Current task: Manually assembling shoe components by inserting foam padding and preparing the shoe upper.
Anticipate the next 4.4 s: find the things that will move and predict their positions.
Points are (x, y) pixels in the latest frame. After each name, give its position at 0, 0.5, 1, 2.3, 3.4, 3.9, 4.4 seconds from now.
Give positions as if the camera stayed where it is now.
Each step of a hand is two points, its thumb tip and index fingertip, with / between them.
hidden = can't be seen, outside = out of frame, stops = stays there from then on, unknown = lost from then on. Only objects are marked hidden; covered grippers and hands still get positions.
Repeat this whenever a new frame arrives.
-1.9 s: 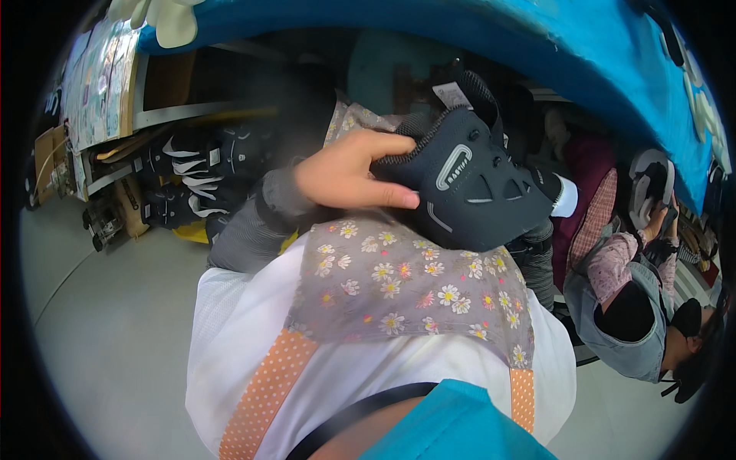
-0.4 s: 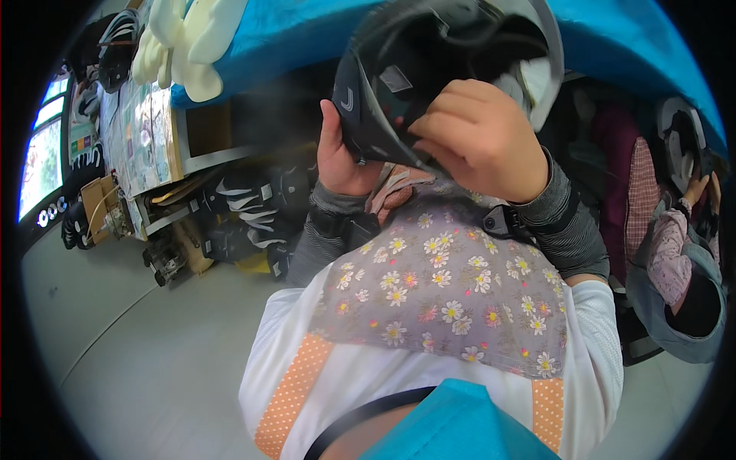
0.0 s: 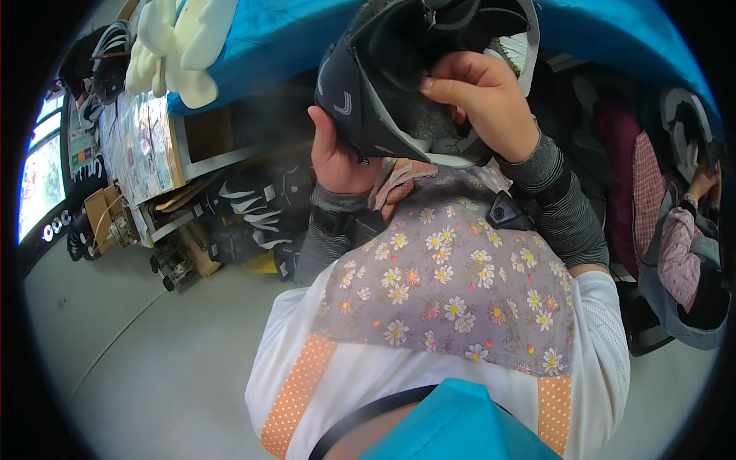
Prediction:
black and gray shoe upper: (420, 80) (435, 84) (435, 105) (466, 150) (470, 151) stops
left hand: (299, 110)/(344, 73) (302, 111)/(360, 77) (346, 112)/(390, 84) (400, 152)/(414, 135) (404, 142)/(412, 129) stops
right hand: (426, 83)/(427, 86) (427, 146)/(409, 85) (431, 78)/(437, 88) (446, 177)/(445, 170) (463, 193)/(453, 185) (457, 185)/(453, 182) (462, 191)/(456, 186)

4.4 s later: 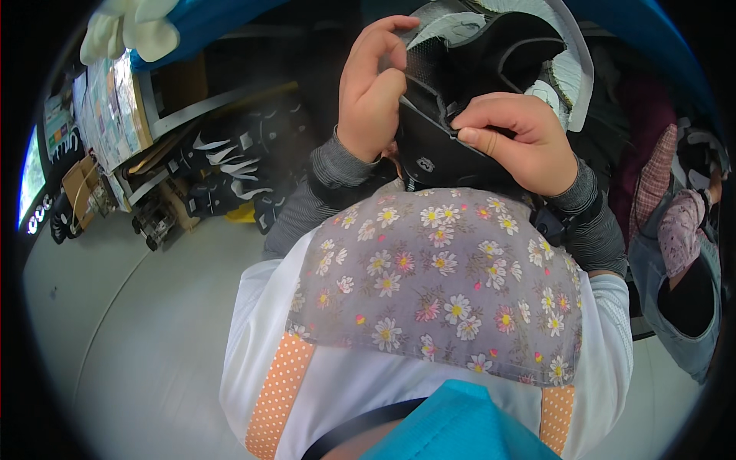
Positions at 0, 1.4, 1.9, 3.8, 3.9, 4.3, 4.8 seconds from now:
black and gray shoe upper: (481, 92) (468, 86) (461, 102) (480, 122) stops
left hand: (394, 78)/(401, 64) (411, 112)/(387, 45) (404, 94)/(403, 39) (402, 116)/(424, 63) (403, 115)/(424, 63) (423, 101)/(428, 64) (400, 101)/(417, 66)
right hand: (463, 139)/(456, 131) (407, 116)/(396, 118) (442, 60)/(426, 34) (432, 84)/(447, 74) (432, 83)/(447, 73) (430, 89)/(447, 77) (436, 96)/(433, 87)

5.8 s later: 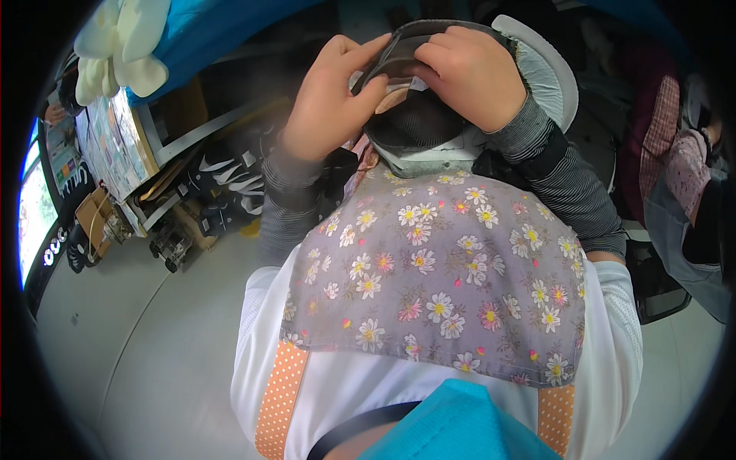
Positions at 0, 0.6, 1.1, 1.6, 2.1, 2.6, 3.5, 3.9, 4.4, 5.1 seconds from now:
black and gray shoe upper: (449, 98) (446, 99) (442, 96) (437, 95) (433, 100) (429, 105) (427, 101) (419, 95) stops
left hand: (375, 75)/(380, 38) (384, 71)/(383, 49) (376, 68)/(387, 36) (379, 59)/(386, 37) (365, 76)/(385, 49) (372, 72)/(383, 53) (372, 67)/(376, 53) (375, 78)/(385, 43) (378, 67)/(389, 37) (386, 61)/(398, 33)
right hand: (421, 64)/(424, 53) (411, 58)/(413, 44) (406, 69)/(411, 58) (402, 57)/(414, 43) (411, 66)/(424, 62) (413, 65)/(424, 62) (412, 60)/(433, 55) (410, 88)/(421, 72) (415, 55)/(420, 50) (406, 50)/(419, 41)

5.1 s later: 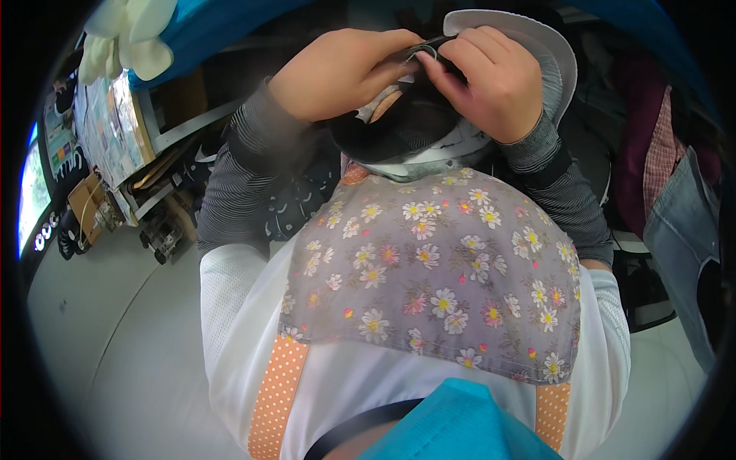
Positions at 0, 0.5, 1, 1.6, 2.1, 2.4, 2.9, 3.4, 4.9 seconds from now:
black and gray shoe upper: (435, 98) (434, 92) (429, 96) (425, 87) (417, 83) (417, 82) (425, 91) (423, 91) (419, 88)
left hand: (407, 65)/(421, 38) (395, 61)/(411, 40) (404, 66)/(400, 46) (367, 64)/(375, 43) (372, 64)/(362, 39) (364, 71)/(357, 44) (360, 76)/(362, 45) (359, 77)/(362, 45) (361, 79)/(360, 53)
right hand: (429, 56)/(444, 49) (459, 54)/(471, 48) (445, 59)/(465, 59) (429, 133)/(436, 124) (473, 27)/(493, 24) (466, 33)/(467, 12) (407, 94)/(401, 77) (394, 91)/(392, 75) (392, 92)/(380, 63)

